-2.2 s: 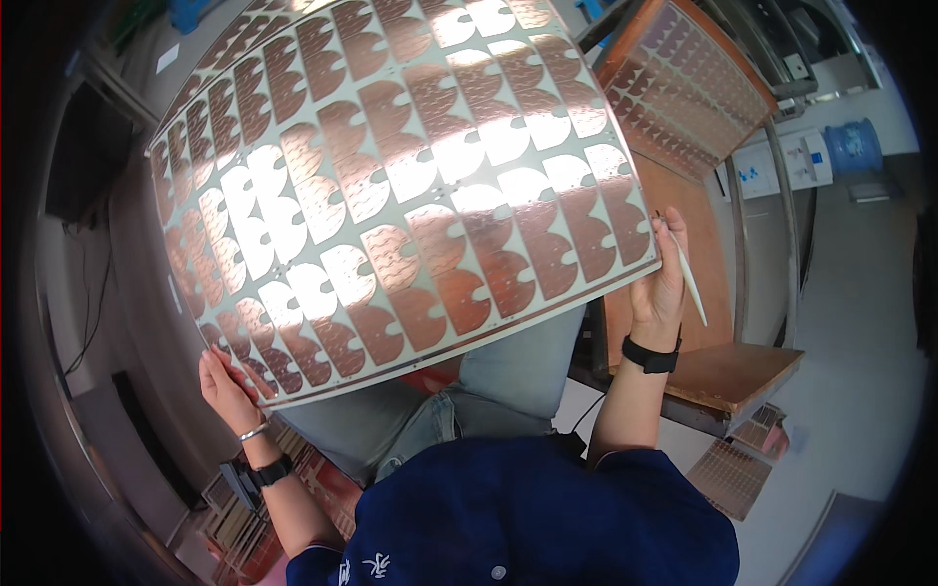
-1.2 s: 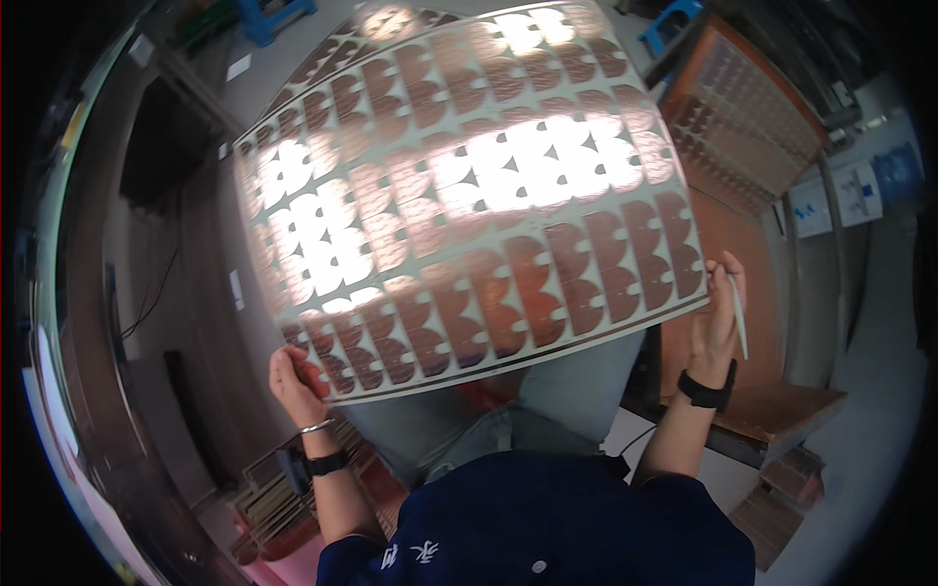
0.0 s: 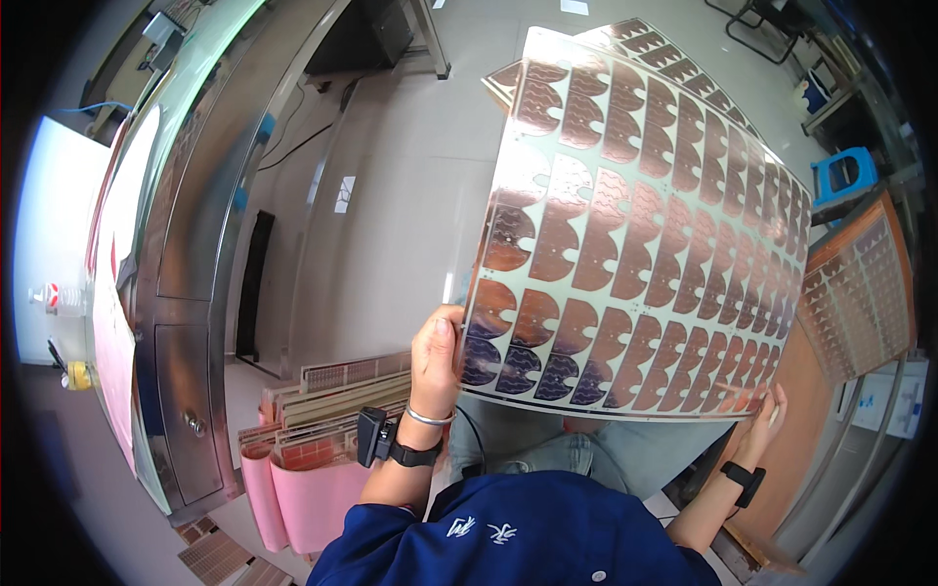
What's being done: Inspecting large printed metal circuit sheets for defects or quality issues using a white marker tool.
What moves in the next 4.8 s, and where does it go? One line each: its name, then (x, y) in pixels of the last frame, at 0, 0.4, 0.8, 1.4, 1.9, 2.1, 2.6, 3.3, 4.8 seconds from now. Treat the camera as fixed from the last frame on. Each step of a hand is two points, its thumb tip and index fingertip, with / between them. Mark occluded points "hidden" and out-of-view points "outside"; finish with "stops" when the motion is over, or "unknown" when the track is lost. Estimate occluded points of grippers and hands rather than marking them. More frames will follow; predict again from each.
copper-patterned circuit sheet: (657, 242) (650, 253) (651, 260) (656, 256) (675, 273) (683, 274) (679, 275) (661, 296) (710, 283)
white marker pen: (772, 415) (775, 402) (777, 401) (806, 347) (813, 386) (815, 398) (813, 399) (823, 415) hidden
left hand: (435, 313)/(472, 314) (459, 297)/(489, 306) (476, 292)/(490, 306) (490, 216)/(501, 199) (481, 284)/(490, 262) (484, 290)/(498, 277) (479, 286)/(496, 278) (407, 271)/(421, 274) (532, 268)/(546, 221)
right hand: (772, 394)/(776, 384) (775, 382)/(778, 372) (780, 380)/(783, 371) (801, 330)/(802, 320) (817, 356)/(805, 354) (821, 363)/(806, 371) (817, 364)/(805, 370) (823, 368)/(818, 362) (830, 357)/(824, 332)

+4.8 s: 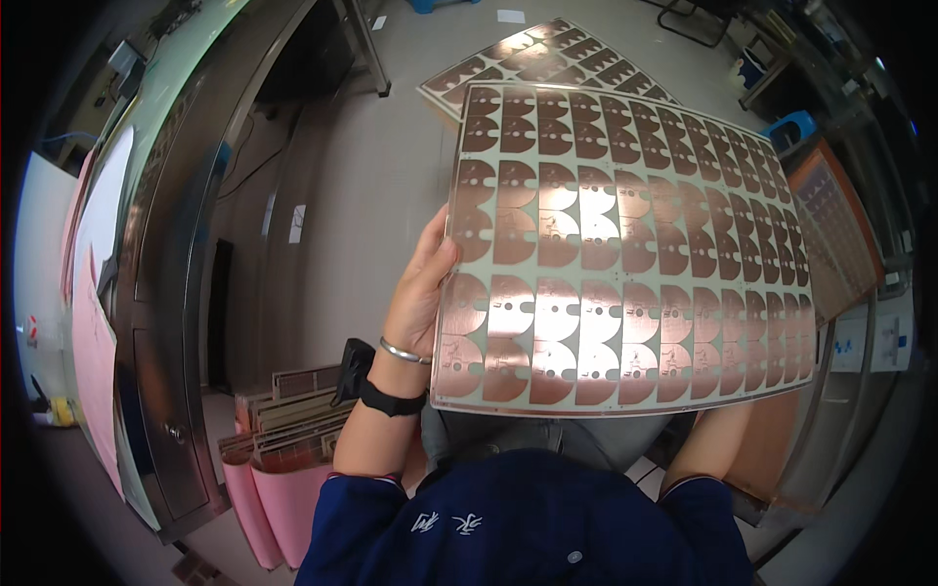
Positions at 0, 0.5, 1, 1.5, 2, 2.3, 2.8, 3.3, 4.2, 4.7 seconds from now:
copper-patterned circuit sheet: (630, 246) (605, 217) (602, 212) (599, 218) (602, 216) (596, 213) (613, 220) (653, 215) (631, 203) (619, 190)
left hand: (450, 240)/(464, 206) (452, 234)/(453, 200) (451, 234)/(452, 197) (447, 232)/(451, 196) (442, 234)/(444, 200) (430, 242)/(429, 209) (419, 247)/(417, 220) (410, 250)/(401, 224) (370, 253)/(372, 236) (372, 256)/(369, 234)
right hand: (783, 304)/(771, 283) (784, 335)/(778, 314) (776, 328)/(774, 320) (784, 331)/(781, 319) (786, 331)/(783, 319) (782, 332)/(779, 315) (785, 332)/(785, 309) (781, 330)/(783, 303) stops

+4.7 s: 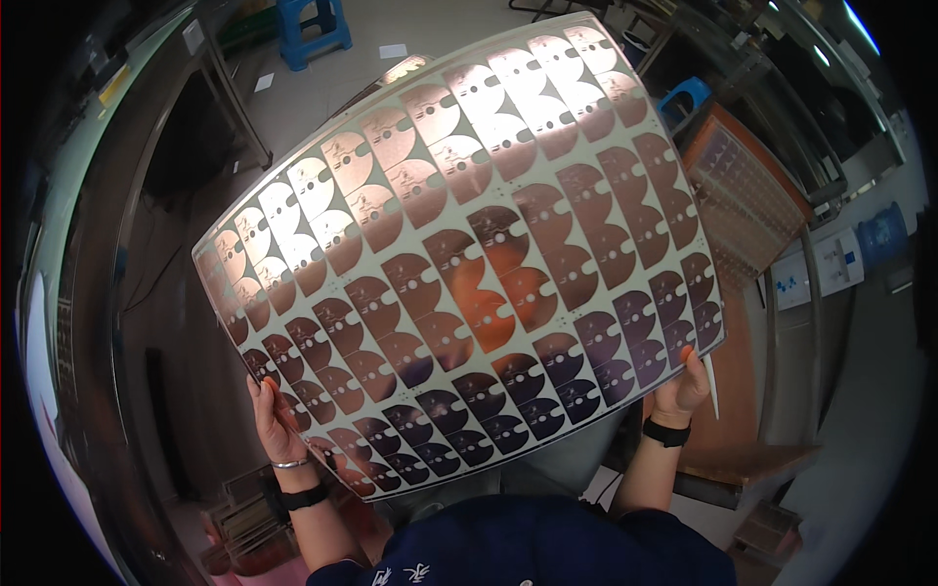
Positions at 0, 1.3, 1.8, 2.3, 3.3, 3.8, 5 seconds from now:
copper-patterned circuit sheet: (469, 267) (423, 298) (485, 241) (496, 281) (523, 184) (506, 186) (534, 205)
white marker pen: (712, 387) (692, 392) (699, 369) (705, 362) (714, 351) (721, 350) (731, 349)
left hand: (263, 390)/(254, 367) (264, 384)/(263, 359) (372, 442)/(384, 380) (335, 311)/(354, 282) (350, 279)/(345, 238) (355, 287)/(352, 242) unknown
right hand: (691, 354)/(689, 317) (682, 343)/(664, 312) (676, 338)/(650, 297) (696, 334)/(684, 295) (713, 320)/(703, 310) (719, 316)/(712, 302) (724, 322)/(721, 298)

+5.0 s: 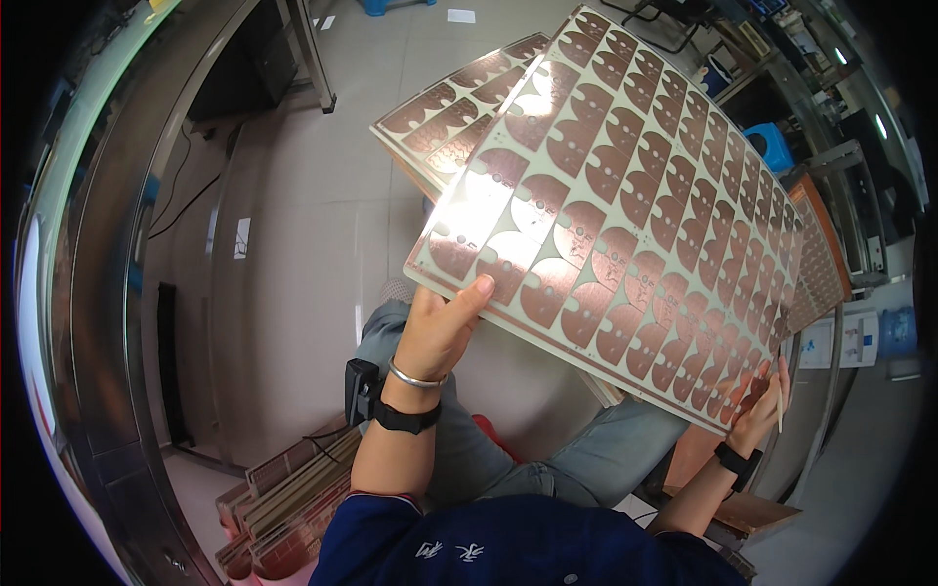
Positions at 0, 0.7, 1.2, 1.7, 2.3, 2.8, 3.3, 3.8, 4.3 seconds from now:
copper-patterned circuit sheet: (638, 227) (632, 225) (669, 237) (725, 279) (706, 271) (670, 294) (675, 350) (670, 340) (663, 338)
white marker pen: (780, 401) (780, 412) (787, 435) (786, 461) (757, 448) (751, 433) (783, 421) (779, 419) (777, 413)
right hand: (781, 376)/(780, 355) (778, 374)/(776, 355) (789, 384)/(792, 362) (801, 404)/(805, 379) (763, 397)/(751, 394) (756, 392)/(756, 361) (786, 373)/(781, 340) (779, 370)/(774, 339) (775, 363)/(770, 331)

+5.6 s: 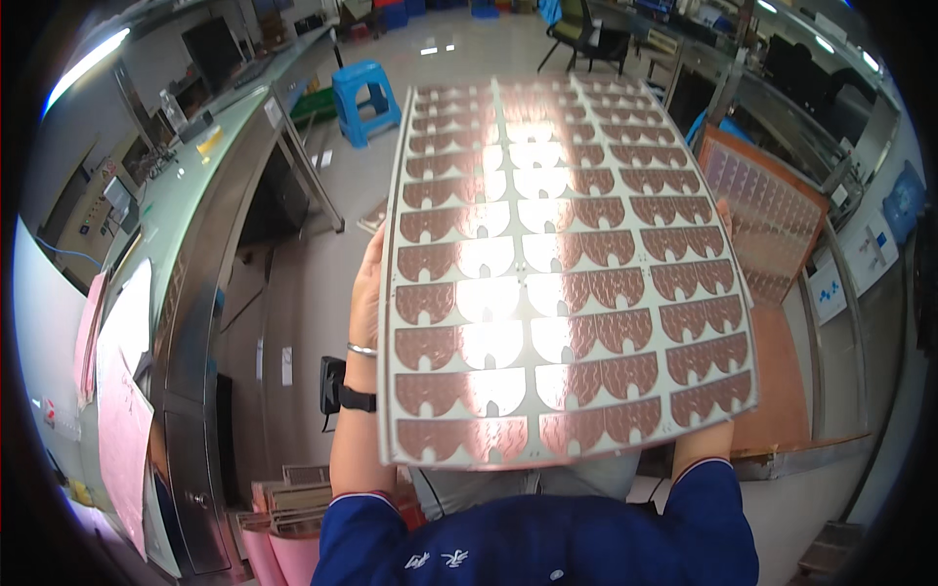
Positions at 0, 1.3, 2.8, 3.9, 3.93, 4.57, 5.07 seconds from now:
copper-patterned circuit sheet: (564, 264) (541, 273) (528, 297) (540, 261) (540, 252) (529, 277) (523, 266)
white marker pen: hidden (730, 337) (725, 339) (716, 351) (710, 349) (754, 351) (739, 352)
left hand: (394, 249)/(394, 219) (409, 279)/(413, 255) (395, 312)/(399, 290) (366, 329)/(403, 301) (376, 334)/(411, 304) (390, 337)/(389, 314) (386, 352)/(374, 320)
right hand: (715, 242)/(705, 215) (699, 296)/(691, 274) (696, 293)/(685, 279) (689, 301)/(685, 284) (685, 300)/(684, 282) (734, 306)/(727, 286) (722, 310)/(716, 303)

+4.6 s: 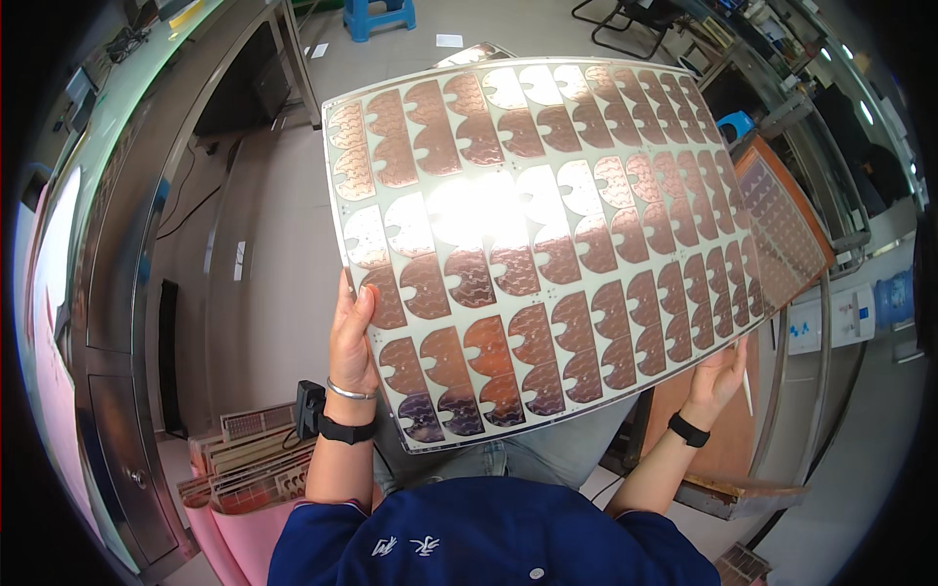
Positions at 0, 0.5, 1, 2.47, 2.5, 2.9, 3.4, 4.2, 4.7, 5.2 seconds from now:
copper-patterned circuit sheet: (542, 234) (539, 221) (546, 212) (543, 233) (543, 234) (547, 179) (754, 269) (762, 243) stops
white marker pen: (747, 390) (733, 385) (730, 380) (734, 380) (733, 380) (687, 361) (781, 432) (798, 332) (668, 227) (651, 295)
copper-patterned circuit sheet: (472, 56) (472, 56) (472, 56) (472, 56) (472, 56) (472, 56) (472, 56) (472, 56) (583, 140) (485, 175)
left hand: (366, 289)/(368, 253) (360, 313)/(346, 258) (351, 321)/(335, 270) (337, 315)/(349, 303) (336, 314)/(347, 303) (355, 273)/(382, 253) (495, 205)/(507, 193) (410, 172)/(414, 164) (407, 175)/(416, 177) (388, 215)/(396, 216)
right hand: (745, 339)/(742, 314) (730, 336)/(727, 327) (727, 335)/(723, 327) (725, 344)/(714, 305) (724, 344)/(714, 305) (687, 324)/(668, 274) (789, 382)/(795, 363) (804, 311)/(800, 309) (670, 203)/(672, 187) (660, 265)/(661, 249)

